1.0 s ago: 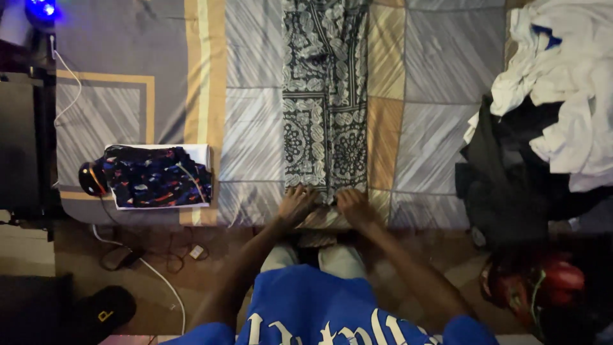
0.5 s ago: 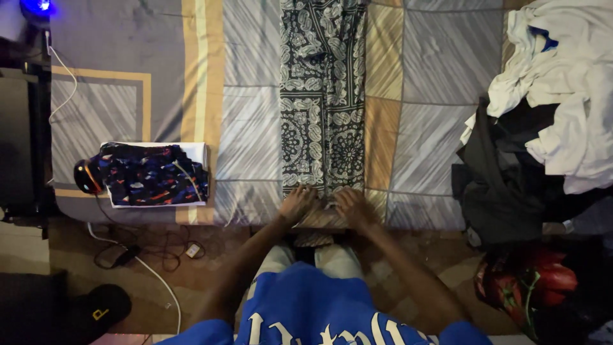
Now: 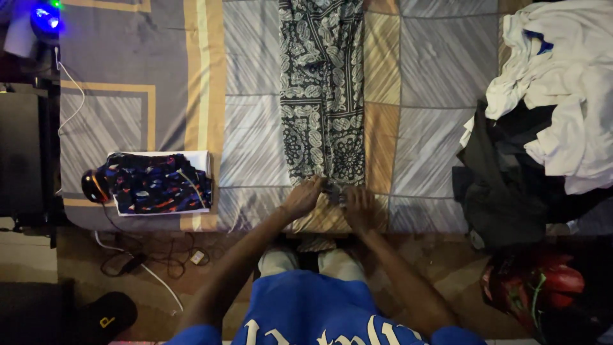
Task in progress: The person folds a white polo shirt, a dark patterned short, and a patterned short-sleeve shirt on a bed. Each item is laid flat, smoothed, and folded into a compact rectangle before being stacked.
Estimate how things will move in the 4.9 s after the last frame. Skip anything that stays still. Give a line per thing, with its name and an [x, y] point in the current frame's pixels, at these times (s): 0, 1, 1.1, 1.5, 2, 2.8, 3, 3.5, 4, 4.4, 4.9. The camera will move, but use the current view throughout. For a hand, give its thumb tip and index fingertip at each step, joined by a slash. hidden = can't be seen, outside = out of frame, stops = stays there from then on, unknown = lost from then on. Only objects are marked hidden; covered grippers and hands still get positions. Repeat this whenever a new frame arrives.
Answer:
black and white paisley shirt: [323, 98] [320, 111] [322, 124] [318, 182] [322, 133] [327, 115] [325, 118] [326, 122] [324, 126] [322, 138] [320, 175]
left hand: [321, 192]/[324, 183] [311, 219]/[309, 217] [308, 232]/[303, 233] [313, 273]/[312, 272] [311, 93]/[310, 91] [281, 151]/[276, 146] [282, 155]/[277, 151] [283, 163]/[278, 165] [277, 169]/[275, 173] [283, 193]/[277, 196] [272, 185]/[264, 186]
right hand: [344, 204]/[346, 188] [337, 222]/[337, 216] [337, 234]/[335, 231] [337, 282]/[327, 281] [343, 95]/[348, 88] [362, 162]/[367, 157] [360, 162]/[366, 159] [360, 169]/[363, 168] [355, 177]/[359, 177] [356, 194]/[359, 193] [369, 184]/[370, 186]

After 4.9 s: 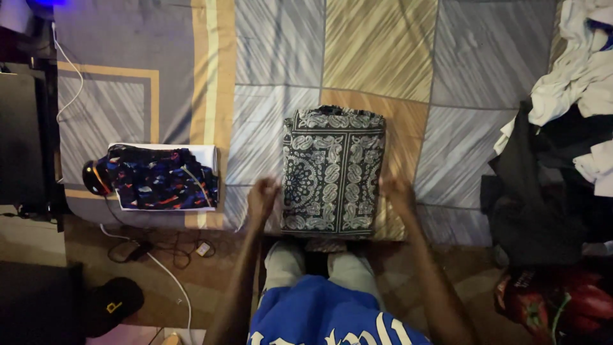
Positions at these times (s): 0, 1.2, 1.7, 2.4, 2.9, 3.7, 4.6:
black and white paisley shirt: [332, 172] [333, 166] [330, 163] [329, 160] [326, 175] [322, 205] [328, 203]
left hand: [281, 183]/[273, 183] [296, 121]/[287, 114] [280, 151]/[279, 145] [299, 221]/[309, 212] [301, 225]/[303, 215] [300, 254]/[300, 249] [291, 179]/[290, 169]
right hand: [384, 185]/[384, 187] [371, 112]/[380, 108] [379, 134]/[388, 134] [355, 225]/[352, 217] [359, 232]/[358, 227] [359, 248]/[355, 242] [360, 175]/[365, 168]

